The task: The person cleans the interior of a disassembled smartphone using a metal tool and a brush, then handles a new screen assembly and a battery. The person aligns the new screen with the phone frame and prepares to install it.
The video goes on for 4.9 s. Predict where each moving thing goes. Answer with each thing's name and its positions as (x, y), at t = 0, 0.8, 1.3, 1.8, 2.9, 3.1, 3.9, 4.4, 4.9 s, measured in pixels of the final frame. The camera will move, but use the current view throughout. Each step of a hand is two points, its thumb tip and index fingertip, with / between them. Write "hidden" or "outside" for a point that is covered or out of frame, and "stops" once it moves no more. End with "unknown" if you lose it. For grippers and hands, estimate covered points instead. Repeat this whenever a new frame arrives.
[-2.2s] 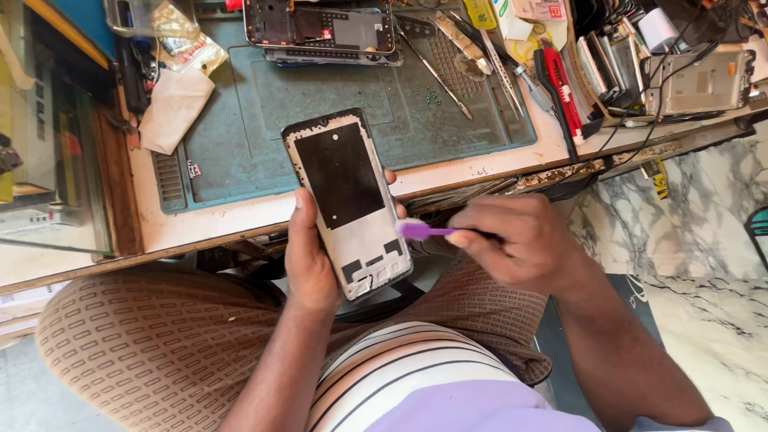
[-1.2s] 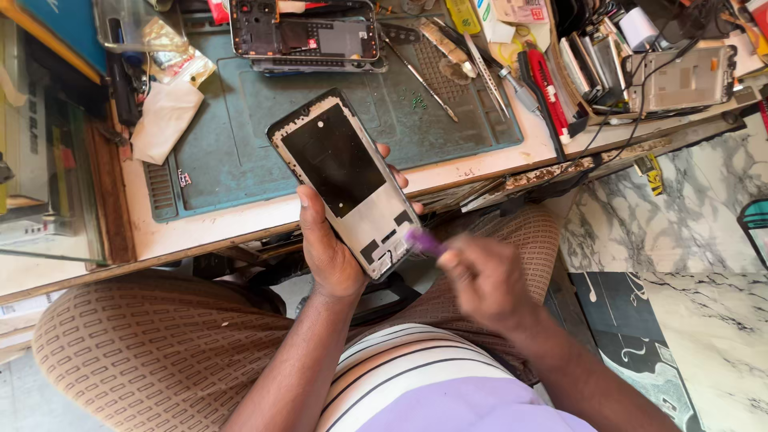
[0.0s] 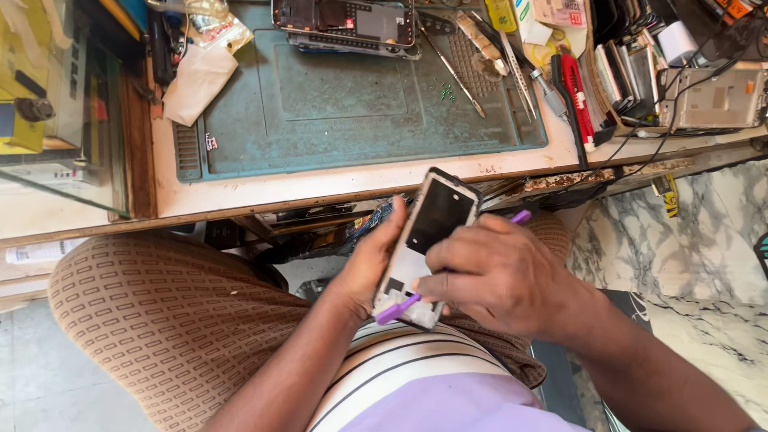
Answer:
smartphone frame with black pad: (426, 244) (437, 259) (433, 251) (515, 269) (452, 140) (464, 146) (474, 131) (428, 126) (389, 122)
purple toothbrush: (446, 272) (501, 149) (531, 94) (513, 62) (490, 45) stops
left hand: (392, 199)/(457, 221) (390, 209)/(467, 230) (375, 199)/(461, 209) (378, 210)/(518, 189) (364, 136)/(371, 107) (385, 136)/(388, 108) (392, 131)/(393, 104) (356, 141)/(354, 118) (331, 171)/(313, 152)
right hand: (460, 291)/(444, 283) (490, 163)/(490, 164) (542, 109)/(536, 85) (519, 16)/outside (465, 230)/(527, 150) (468, 239)/(542, 162) (484, 221)/(551, 142) (463, 209)/(491, 128) (440, 179)/(450, 101)

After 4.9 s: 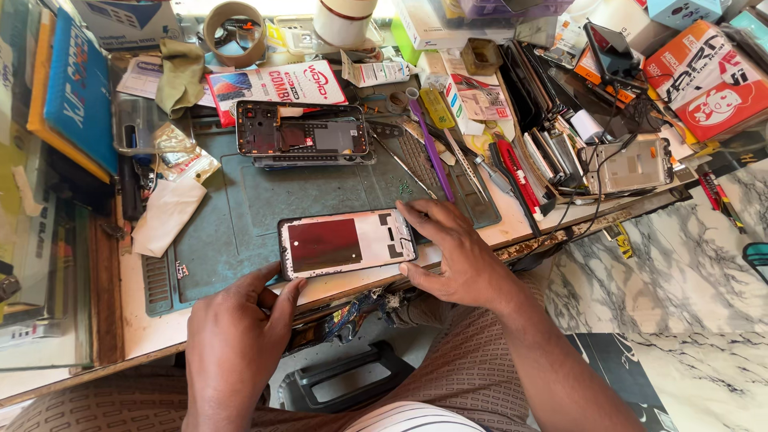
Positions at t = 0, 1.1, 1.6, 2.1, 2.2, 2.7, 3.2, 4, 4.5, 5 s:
smartphone frame with black pad: (347, 242) (346, 246) (346, 246) (346, 246) (346, 246) (331, 250) stops
metal tweezers: (466, 164) (496, 178) (455, 298) (500, 270) (477, 260) (325, 213) (313, 210) (382, 201) (340, 206) (331, 209)
left hand: (300, 285)/(281, 268) (347, 302)/(336, 273) (413, 341)/(399, 343) (349, 316)/(347, 295) (327, 302)/(317, 280) (303, 286)/(278, 274) (303, 280)/(276, 279) (305, 279)/(275, 284) (304, 279)/(278, 269) (303, 278)/(276, 271)
right hand: (404, 271)/(402, 203) (495, 187)/(499, 165) (440, 323)/(438, 305) (478, 255)/(480, 249) (462, 247)/(465, 242) (312, 223)/(311, 214) (303, 223)/(304, 212) (368, 210)/(373, 204) (326, 215)/(329, 206) (323, 216)/(326, 207)

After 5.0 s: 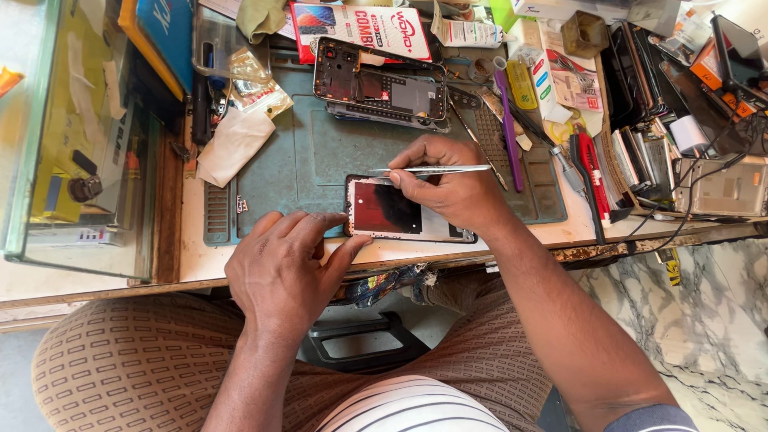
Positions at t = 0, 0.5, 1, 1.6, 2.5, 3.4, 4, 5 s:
metal tweezers: (432, 170) (412, 164) (418, 160) (433, 161) (525, 182) (558, 221) (547, 227) (541, 209)
left hand: (365, 239)/(338, 225) (364, 239)/(333, 229) (363, 239)/(332, 232) (365, 238)/(332, 233) (361, 238)/(331, 233) (389, 256)/(354, 176) (384, 257)/(355, 168) (393, 264)/(368, 170)
right hand: (394, 178)/(398, 170) (371, 176)/(373, 166) (379, 173)/(383, 167) (396, 176)/(398, 170) (486, 191)/(488, 182) (524, 219)/(523, 204) (507, 223)/(502, 220) (498, 213)/(495, 212)

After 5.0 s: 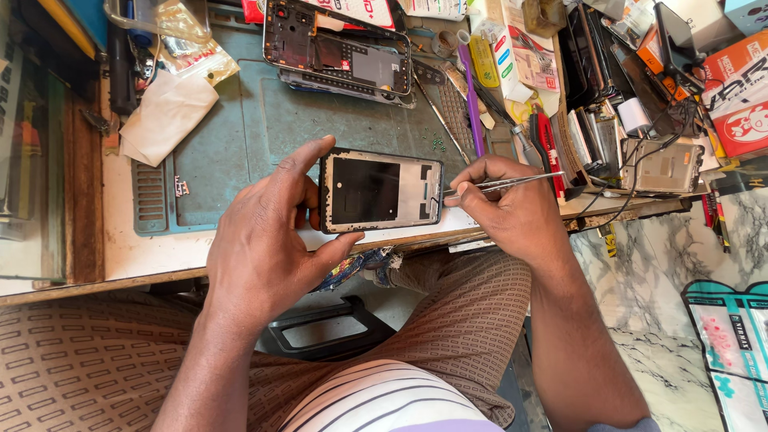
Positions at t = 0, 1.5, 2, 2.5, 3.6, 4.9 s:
metal tweezers: (504, 184) (499, 203) (499, 199) (490, 200) (487, 200) (487, 218)
left hand: (354, 242)/(324, 137) (384, 242)/(337, 137) (387, 241)/(338, 137) (382, 238)/(336, 138) stops
right hand: (462, 187)/(458, 186) (462, 199)/(458, 192) (455, 197)/(454, 193) (447, 197)/(451, 189) (449, 195)/(452, 187) (448, 207)/(454, 193)

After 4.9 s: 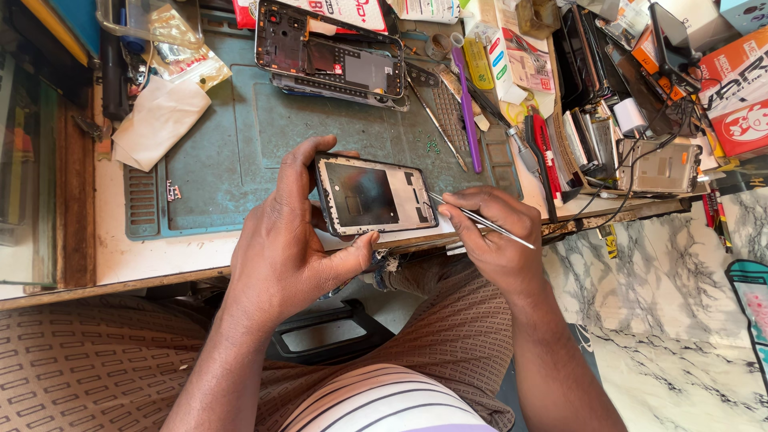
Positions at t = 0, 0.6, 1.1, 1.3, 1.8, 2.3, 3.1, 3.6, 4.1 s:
metal tweezers: (482, 221) (480, 223) (523, 226) (534, 248) (538, 259) (527, 238) (508, 167) (503, 161) (492, 163)
left hand: (375, 240)/(325, 138) (374, 240)/(323, 137) (375, 241)/(324, 137) (374, 240)/(324, 138) (371, 239)/(322, 135) (370, 245)/(322, 134) (370, 242)/(314, 124) stops
right hand: (443, 210)/(449, 196) (443, 208)/(447, 195) (486, 215)/(487, 204) (504, 239)/(502, 231) (519, 247)/(503, 247) (488, 254)/(477, 247) (465, 176)/(463, 166) (461, 174)/(458, 168) (450, 180)/(451, 169)

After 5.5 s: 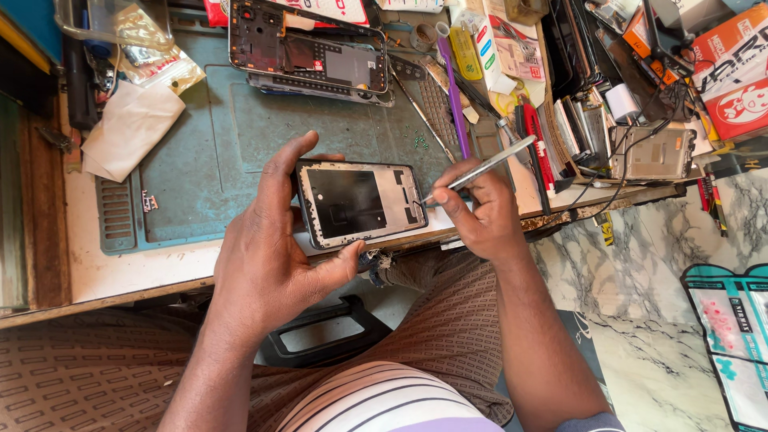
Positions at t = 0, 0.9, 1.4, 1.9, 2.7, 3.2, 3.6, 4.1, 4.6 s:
metal tweezers: (480, 169) (480, 184) (491, 225) (494, 237) (476, 229) (475, 242) (467, 239) (431, 241) (480, 207)
left hand: (358, 250)/(305, 136) (354, 257)/(314, 149) (346, 259)/(317, 172) (316, 253)/(294, 160) (319, 250)/(293, 160) (319, 250)/(292, 157) (324, 250)/(291, 149) (315, 252)/(285, 145) (315, 245)/(287, 147)
right hand: (437, 195)/(439, 187) (437, 205)/(440, 197) (442, 226)/(452, 216) (443, 234)/(451, 225) (430, 232)/(434, 225) (427, 241)/(431, 232) (426, 240)/(427, 233) (376, 243)/(381, 233) (450, 195)/(442, 226)

